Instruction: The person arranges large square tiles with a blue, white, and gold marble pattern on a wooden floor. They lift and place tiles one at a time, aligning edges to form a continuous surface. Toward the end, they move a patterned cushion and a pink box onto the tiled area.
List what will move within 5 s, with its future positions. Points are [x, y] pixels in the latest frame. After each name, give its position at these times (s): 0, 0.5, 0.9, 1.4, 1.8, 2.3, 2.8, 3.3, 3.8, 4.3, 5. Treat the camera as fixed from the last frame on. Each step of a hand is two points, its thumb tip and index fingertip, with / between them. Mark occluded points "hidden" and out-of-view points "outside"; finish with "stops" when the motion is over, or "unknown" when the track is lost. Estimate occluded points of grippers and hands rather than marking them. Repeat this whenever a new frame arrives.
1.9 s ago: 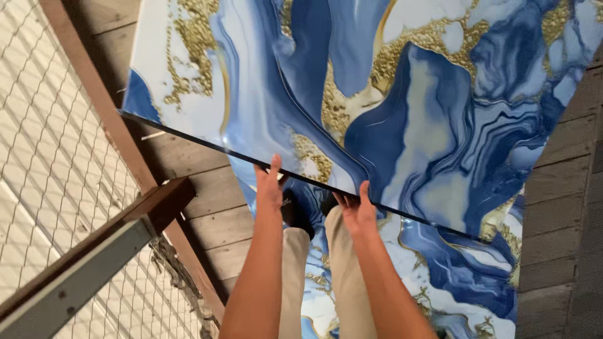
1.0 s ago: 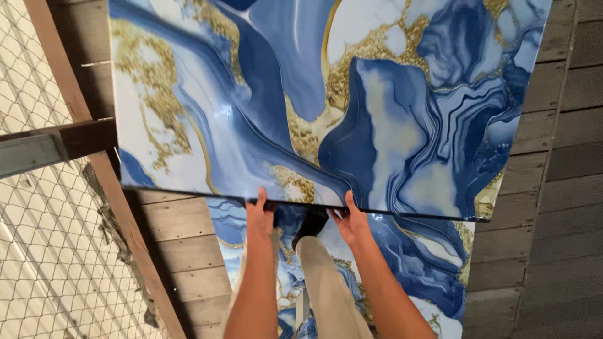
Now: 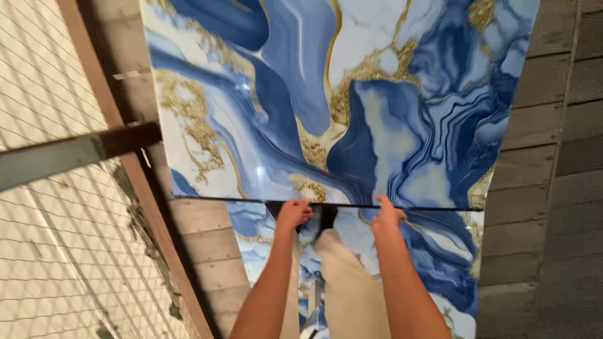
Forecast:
blue marble-patterned folding table: [334, 94] [341, 89] [341, 89] [341, 89] [341, 89] [370, 87] [392, 90] [390, 98] [394, 114] [398, 113] [388, 107]
left hand: [308, 199]/[307, 203] [415, 185]/[413, 185] [532, 174]/[530, 170] [524, 139]/[523, 137] [511, 133]/[509, 132] [447, 172]/[452, 172] [437, 170]/[437, 169] [456, 175]/[446, 186] [485, 185]/[482, 182] [470, 185]/[478, 180] [474, 145]/[479, 144]
right hand: [377, 198]/[392, 205] [484, 185]/[491, 184] [567, 174]/[562, 170] [557, 122]/[549, 117] [541, 97]/[533, 94] [485, 50]/[486, 36] [463, 44]/[457, 45] [474, 43]/[466, 50] [485, 63]/[476, 61] [482, 67]/[475, 58] [477, 35]/[473, 35]

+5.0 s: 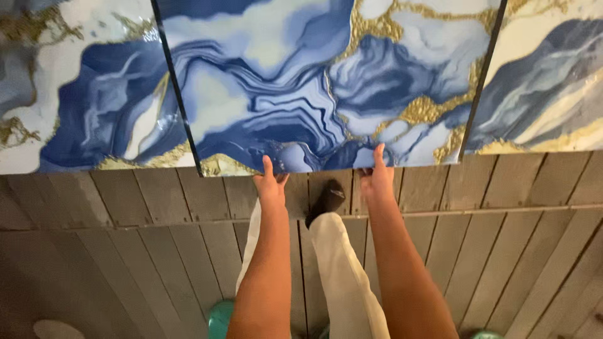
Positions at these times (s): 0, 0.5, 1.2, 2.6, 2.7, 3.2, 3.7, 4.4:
blue marble-patterned folding table: [325, 47] [318, 47] outside stops
left hand: [266, 159]/[266, 166] [260, 156]/[257, 156] [332, 180]/[330, 172] outside/[15, 253] outside outside outside outside
right hand: [381, 145]/[379, 145] [370, 143]/[365, 144] [372, 178]/[368, 173] [45, 217]/[54, 208] [11, 220]/[19, 210] outside outside outside

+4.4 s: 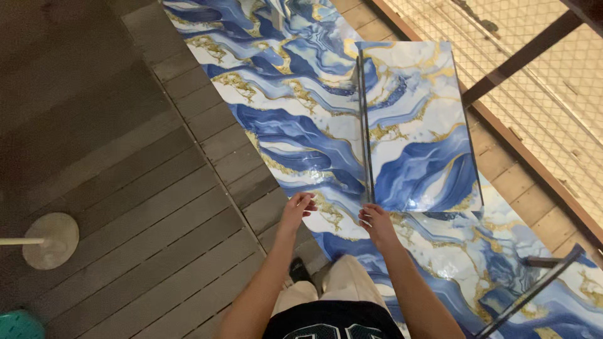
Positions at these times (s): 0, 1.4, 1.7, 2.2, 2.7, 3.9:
left hand: [308, 194]/[314, 195] [284, 65]/[288, 69] [273, 46]/[278, 50] [288, 34]/[292, 39] outside/[329, 5] [349, 34]/[347, 40]
right hand: [366, 207]/[365, 205] [325, 72]/[324, 72] [319, 54]/[319, 54] [336, 49]/[336, 49] [364, 21]/[365, 21] [328, 69]/[331, 73]

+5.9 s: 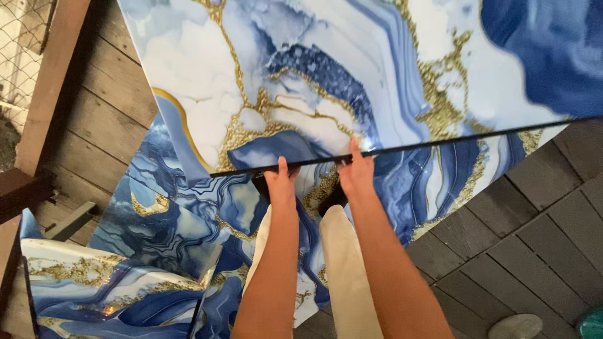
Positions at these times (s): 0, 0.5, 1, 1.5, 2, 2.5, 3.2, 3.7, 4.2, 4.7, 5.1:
blue marble-patterned folding table: [367, 52] [366, 71] [351, 84] [356, 95] [348, 107] [338, 136] [320, 149] [314, 156] [318, 139] [318, 139] [397, 157]
left hand: [281, 160]/[275, 153] [269, 163]/[262, 163] [394, 166]/[388, 168] [408, 164]/[407, 167] [386, 196]/[384, 201] [349, 224]/[345, 221] [322, 228]/[303, 221] [324, 233]/[311, 223] [343, 255]/[342, 248] [400, 284]/[399, 277] [429, 225]/[432, 223]
right hand: [354, 142]/[354, 138] [354, 160]/[346, 157] [454, 154]/[454, 153] [466, 157]/[457, 153] [443, 194]/[434, 191] [396, 233]/[390, 227] [349, 242]/[341, 233] [373, 253]/[371, 251] [416, 242]/[425, 237] [451, 232]/[453, 223] [488, 171]/[487, 161]

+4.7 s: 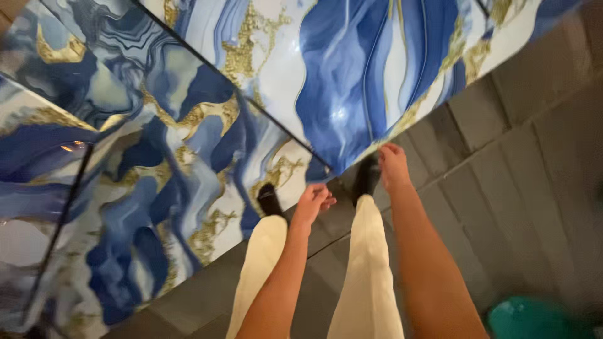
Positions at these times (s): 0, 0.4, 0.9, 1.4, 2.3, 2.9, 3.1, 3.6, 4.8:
blue marble-patterned folding table: [316, 42] [342, 58] [309, 54] [304, 52] [260, 22] outside stops
left hand: [325, 191]/[325, 188] [363, 144]/[367, 149] [319, 160]/[312, 167] [317, 162]/[311, 165] [326, 139]/[309, 151] [429, 37]/[415, 37] [435, 14]/[419, 15] outside outside
right hand: [381, 147]/[384, 142] [421, 85]/[422, 84] [378, 114]/[379, 106] [374, 120]/[372, 116] [417, 108]/[413, 109] [478, 43]/[470, 45] [486, 15]/[478, 19] outside outside

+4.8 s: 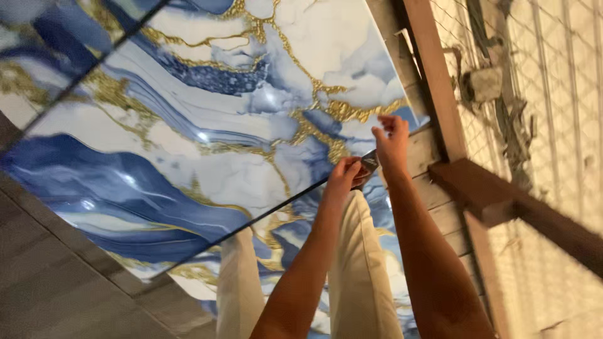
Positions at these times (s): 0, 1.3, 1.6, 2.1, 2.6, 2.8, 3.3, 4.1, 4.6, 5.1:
blue marble-patterned folding table: [212, 127] [196, 150] [191, 153] [209, 153] [229, 140] [233, 144] [207, 152] [188, 148] [97, 248] [97, 248]
left hand: [362, 157]/[364, 152] [296, 166]/[289, 182] [296, 171]/[299, 179] [305, 159]/[285, 189] [325, 152]/[302, 178] [332, 152]/[313, 174] [256, 197]/[247, 206] [265, 172]/[248, 183] [289, 199]/[280, 206] [292, 309]/[286, 309]
right hand: [368, 130]/[376, 119] [329, 86]/[337, 78] [333, 93]/[341, 83] [335, 95]/[340, 87] [346, 98]/[345, 91] [350, 95]/[350, 90] [348, 80]/[347, 66] [349, 52]/[355, 41] [277, 156]/[248, 142] [275, 290]/[256, 288]

